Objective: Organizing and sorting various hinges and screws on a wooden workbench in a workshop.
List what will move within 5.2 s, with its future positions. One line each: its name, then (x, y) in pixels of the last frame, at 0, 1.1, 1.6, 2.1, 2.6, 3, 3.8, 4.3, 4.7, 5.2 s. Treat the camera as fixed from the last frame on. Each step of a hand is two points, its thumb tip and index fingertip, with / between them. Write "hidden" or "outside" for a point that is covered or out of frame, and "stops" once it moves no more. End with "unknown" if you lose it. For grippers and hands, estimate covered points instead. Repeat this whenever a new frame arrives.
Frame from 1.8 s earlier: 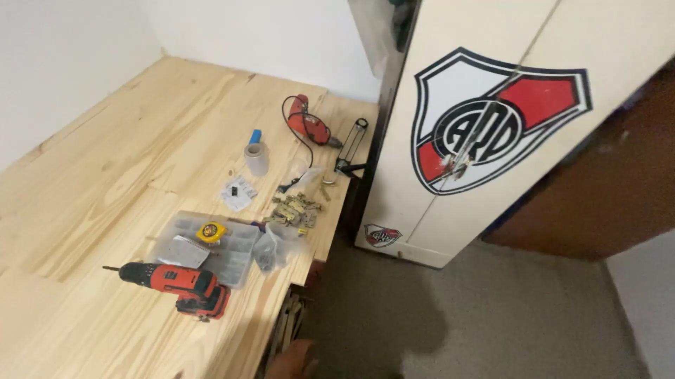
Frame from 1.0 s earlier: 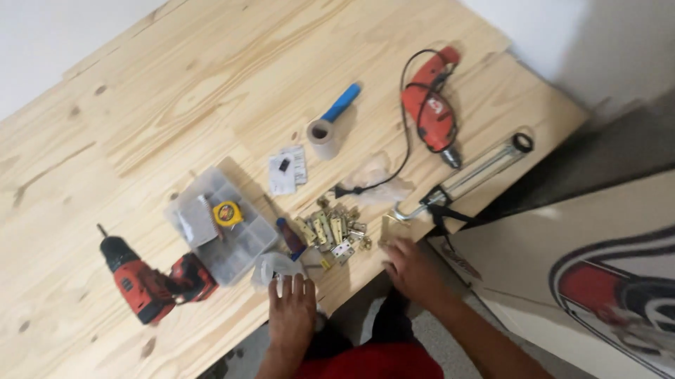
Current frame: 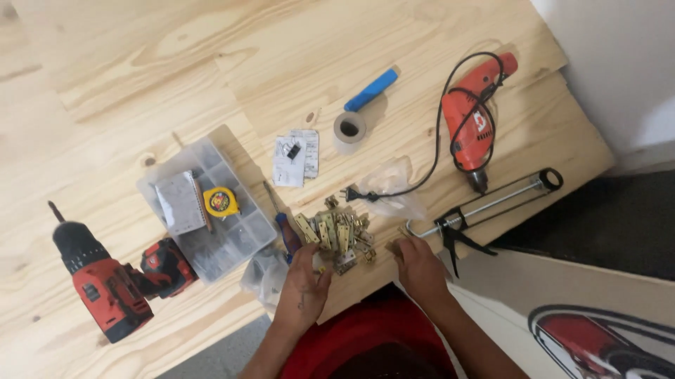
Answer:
clear plastic bag with white and yellow label: (392, 189) (403, 202) (408, 225) (394, 233) (387, 259) (386, 259) (394, 174) (395, 180) (393, 181) (399, 187)
clear plastic bag of dark screws: (264, 277) (264, 277) (264, 277) (264, 277) (264, 277) (264, 277) (269, 289) (272, 282) (269, 280) (225, 337)
black power cord with plug: (354, 194) (354, 194) (372, 203) (370, 165) stops
left hand: (330, 269)/(320, 245) (388, 246)/(392, 229) (392, 244)/(400, 232) (381, 268)/(382, 260) (384, 292)/(379, 290) (352, 286)/(354, 278) (268, 311)/(275, 332) (260, 306)/(264, 312) (263, 295)/(252, 288) (194, 338)/(206, 322)
right hand: (398, 257)/(398, 246) (414, 251)/(414, 248) (430, 201)/(428, 198) (423, 192)/(416, 182) (390, 257)/(380, 234) (380, 265)/(373, 267) (392, 193)/(394, 189) (387, 194)/(390, 193) (396, 184)/(388, 181) (401, 200)/(408, 203)

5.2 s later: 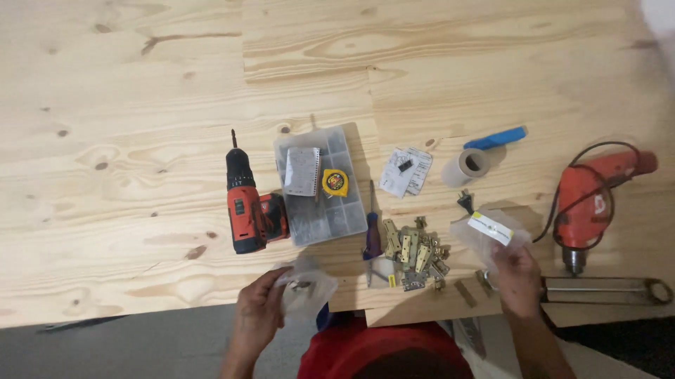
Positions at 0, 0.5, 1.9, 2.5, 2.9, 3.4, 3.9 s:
clear plastic bag of dark screws: (305, 291) (187, 281) (201, 251) stops
screwdriver with blue and red handle: (372, 233) (372, 233) (372, 233) (380, 215) (388, 223) (382, 234) (382, 234)
narrow flat brass plate: hidden hidden hidden hidden hidden (412, 306) (432, 303)
left hand: (284, 279)/(295, 271) (165, 266)/(172, 254) (381, 282)/(389, 272) (390, 234)/(382, 222) (414, 246)/(396, 239) (399, 313)/(402, 309) (417, 307)/(418, 298)
right hand: (495, 245)/(497, 251) (435, 282)/(450, 273) (463, 302)/(469, 287) (462, 300)/(467, 283) (468, 301)/(473, 284) (467, 306)/(473, 292) (471, 302)/(470, 298)

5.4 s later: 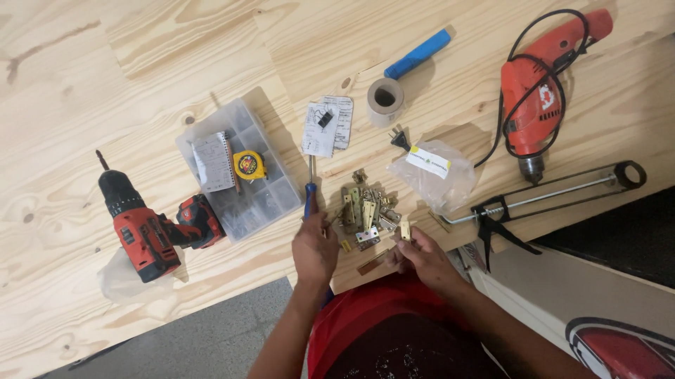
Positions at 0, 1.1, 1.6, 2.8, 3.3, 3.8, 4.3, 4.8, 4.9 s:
left hand: (329, 230)/(329, 216) (337, 235)/(333, 216) (324, 250)/(333, 236) (326, 244)/(330, 242) (314, 255)/(323, 243) (358, 227)/(350, 219) (361, 225)/(341, 205) (330, 224)/(318, 206) (332, 227)/(318, 205)
right hand: (398, 242)/(391, 244) (383, 251)/(376, 252) (387, 259)/(383, 258) (409, 218)/(415, 216) (413, 214)/(420, 219) (379, 228)/(374, 208) (384, 228)/(386, 207) (399, 231)/(400, 210) (404, 231)/(400, 216)

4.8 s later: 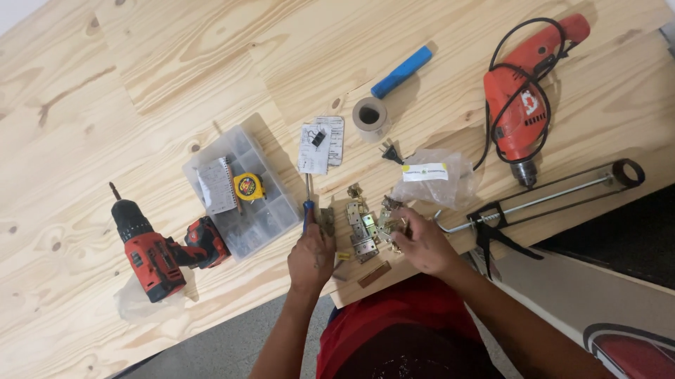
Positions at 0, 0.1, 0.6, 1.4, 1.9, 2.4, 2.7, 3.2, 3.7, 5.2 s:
rectangular metal butt hinge: (365, 249) (365, 249) (365, 249) (365, 249) (365, 249) (365, 253) (362, 254) (339, 276) (316, 301) (257, 320)
small brass latch: (394, 226) (400, 228) (408, 257) (385, 271) (385, 266) (389, 263) (392, 260) (365, 280) (339, 292) hidden
left hand: (325, 236)/(314, 219) (327, 239)/(314, 218) (332, 247)/(327, 241) (365, 296)/(360, 294) (354, 296)/(343, 302) (345, 298)/(344, 287) (353, 287)/(356, 281) (345, 281)/(348, 277) (319, 307)/(325, 300) (255, 340)/(249, 311)
right hand: (393, 240)/(393, 218) (397, 238)/(394, 224) (408, 253)/(397, 247) (382, 280)/(376, 278) (371, 271)/(377, 270) (381, 251)/(372, 239) (373, 262)/(370, 263) (346, 289)/(346, 293) (319, 300)/(320, 302) (264, 316)/(270, 314)

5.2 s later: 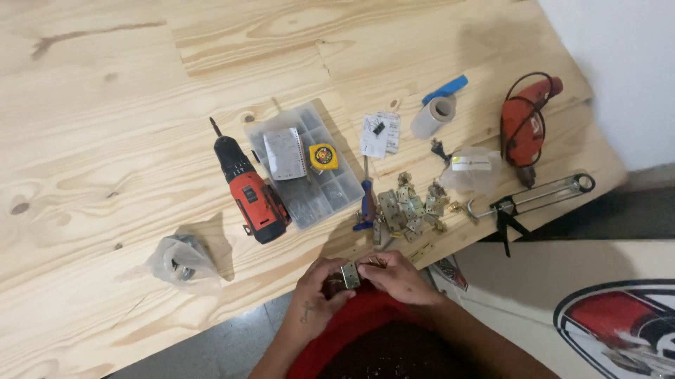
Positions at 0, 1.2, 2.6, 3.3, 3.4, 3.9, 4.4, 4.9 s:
rectangular metal butt hinge: (350, 275) (350, 275) (363, 269) (385, 267) (386, 265) (380, 262) (377, 262) (368, 258)
small brass latch: hidden hidden (378, 264) (385, 261) (386, 260) (391, 257) stops
left hand: (354, 293)/(348, 263) (353, 283)/(347, 261) (364, 288)/(356, 262) (386, 290)/(378, 254) (386, 289)/(379, 255) (376, 286)/(370, 260) (374, 287)/(369, 268) (369, 284)/(360, 263)
right hand: (360, 270)/(356, 273) (354, 278)/(351, 275) (357, 281)/(352, 270) (372, 280)/(363, 265) (371, 276)/(365, 270) (366, 281)/(361, 258) (363, 276)/(352, 244) (358, 272)/(362, 246)

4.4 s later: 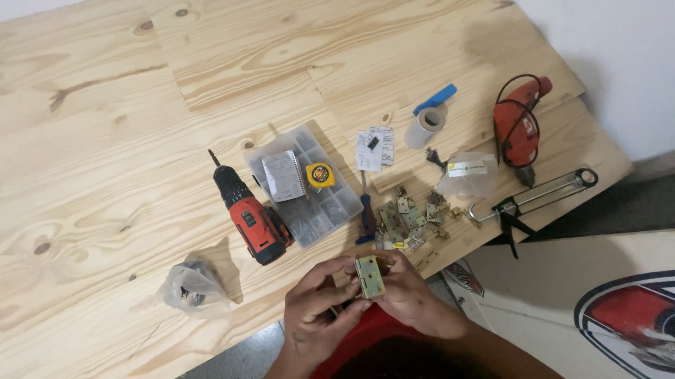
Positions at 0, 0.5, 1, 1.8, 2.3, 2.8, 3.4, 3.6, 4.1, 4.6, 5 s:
rectangular metal butt hinge: (369, 277) (364, 274) (364, 275) (376, 277) (407, 265) (460, 251) (455, 279) (461, 287) (490, 251) (474, 245) (476, 245)
small brass latch: (384, 266) (386, 267) (383, 268) (407, 262) (421, 259) (440, 260) (464, 261) hidden hidden hidden (473, 224)
left hand: (368, 302)/(361, 284) (364, 300)/(353, 280) (364, 297)/(358, 281) (378, 298)/(367, 287) (420, 282)/(406, 263) (475, 261)/(460, 236) (464, 286)/(456, 271) (496, 293)/(466, 271) (524, 259)/(500, 247) (523, 255)/(497, 241) (513, 259)/(500, 244)
right hand: (359, 291)/(346, 261) (358, 288)/(360, 262) (358, 284)/(355, 258) (369, 294)/(368, 263) (401, 282)/(399, 254) (466, 244)/(452, 258) (454, 279)/(458, 282) (448, 280)/(457, 283) (480, 243)/(476, 258) (459, 229)/(440, 231) (459, 226)/(451, 238)

